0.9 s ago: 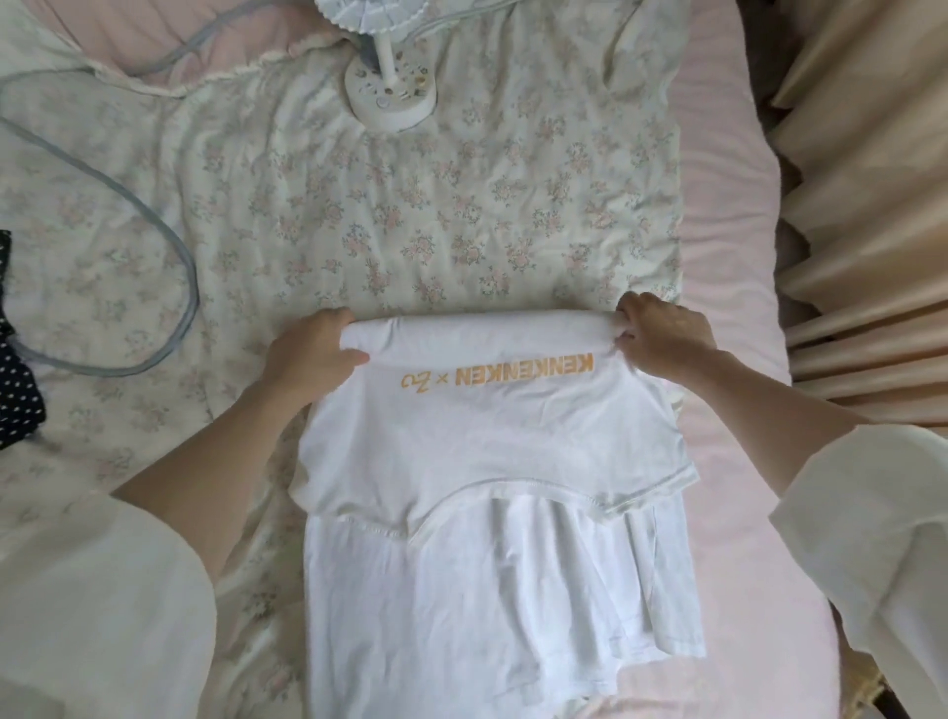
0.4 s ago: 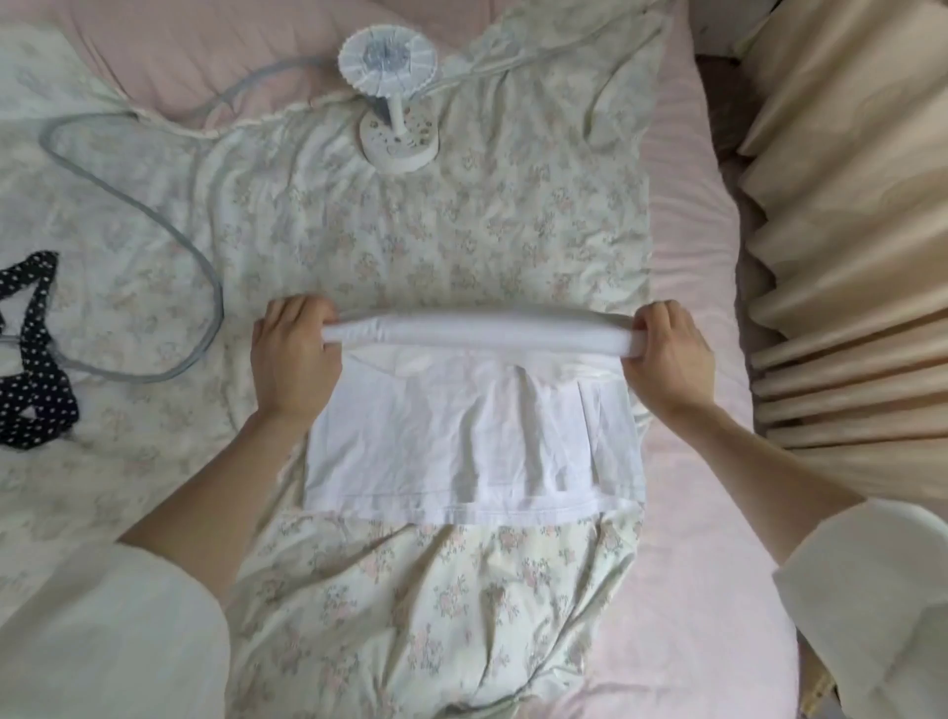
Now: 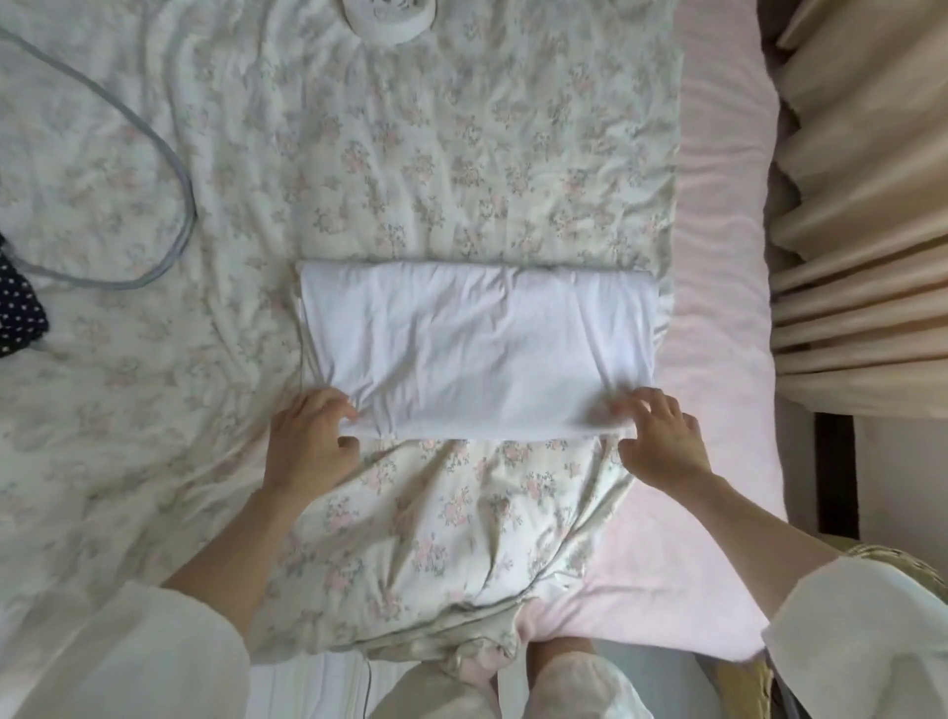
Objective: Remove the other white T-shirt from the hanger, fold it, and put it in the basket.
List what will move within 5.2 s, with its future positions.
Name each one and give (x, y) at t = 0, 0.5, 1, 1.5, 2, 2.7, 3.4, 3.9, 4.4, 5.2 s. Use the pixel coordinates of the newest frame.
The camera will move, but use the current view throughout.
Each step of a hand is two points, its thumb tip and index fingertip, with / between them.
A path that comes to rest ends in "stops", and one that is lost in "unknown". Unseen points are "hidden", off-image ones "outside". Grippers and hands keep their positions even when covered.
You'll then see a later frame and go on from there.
white T-shirt: (478, 350) (480, 351) (480, 352) (476, 352) (404, 348) (388, 347) (401, 345) (395, 350) (500, 391) (856, 684)
left hand: (341, 438)/(352, 422) (324, 278)/(313, 296) (301, 278)/(272, 275) (503, 365)/(489, 323) (313, 278)/(390, 301) (290, 298)/(286, 303) (388, 326)/(377, 283) (353, 324)/(317, 324) (453, 361)/(454, 371) (849, 645)/(832, 613)
right hand: (634, 441)/(619, 407) (640, 288)/(628, 301) (649, 291)/(643, 304) (618, 323)/(621, 323) (415, 315)/(407, 301) (414, 431)/(392, 417) (429, 332)/(432, 290) (442, 349)/(466, 349) (563, 410)/(570, 382) outside

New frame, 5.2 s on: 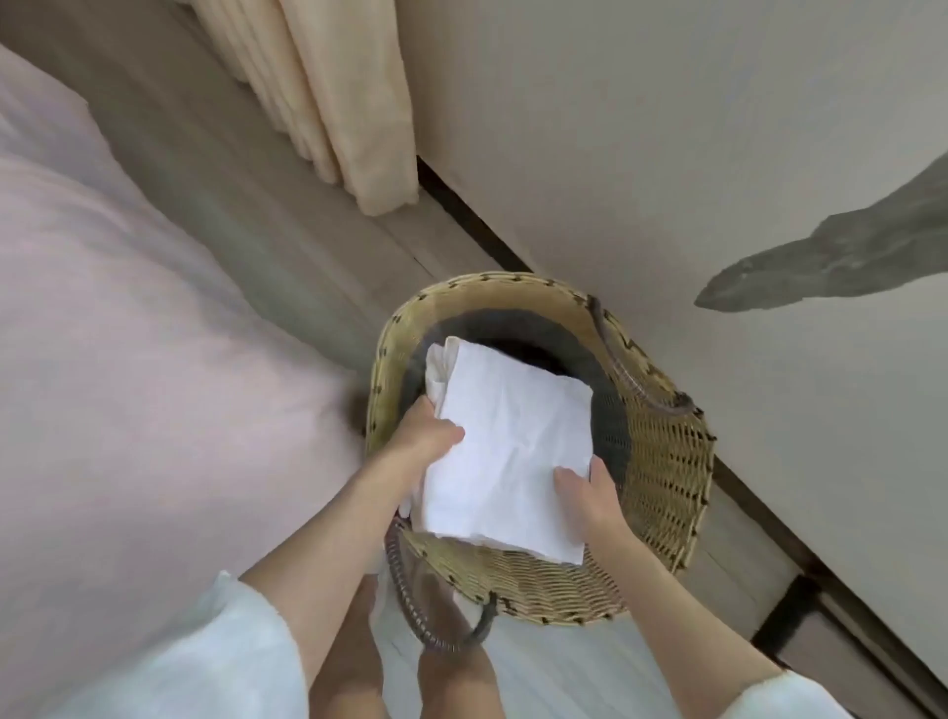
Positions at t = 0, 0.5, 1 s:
white T-shirt: (505, 449) (505, 412) (501, 419)
left hand: (458, 426)/(447, 402) (461, 396)/(445, 356) (476, 454)/(491, 386)
right hand: (559, 468)/(566, 449) (543, 454)/(567, 416) (515, 460)/(534, 405)

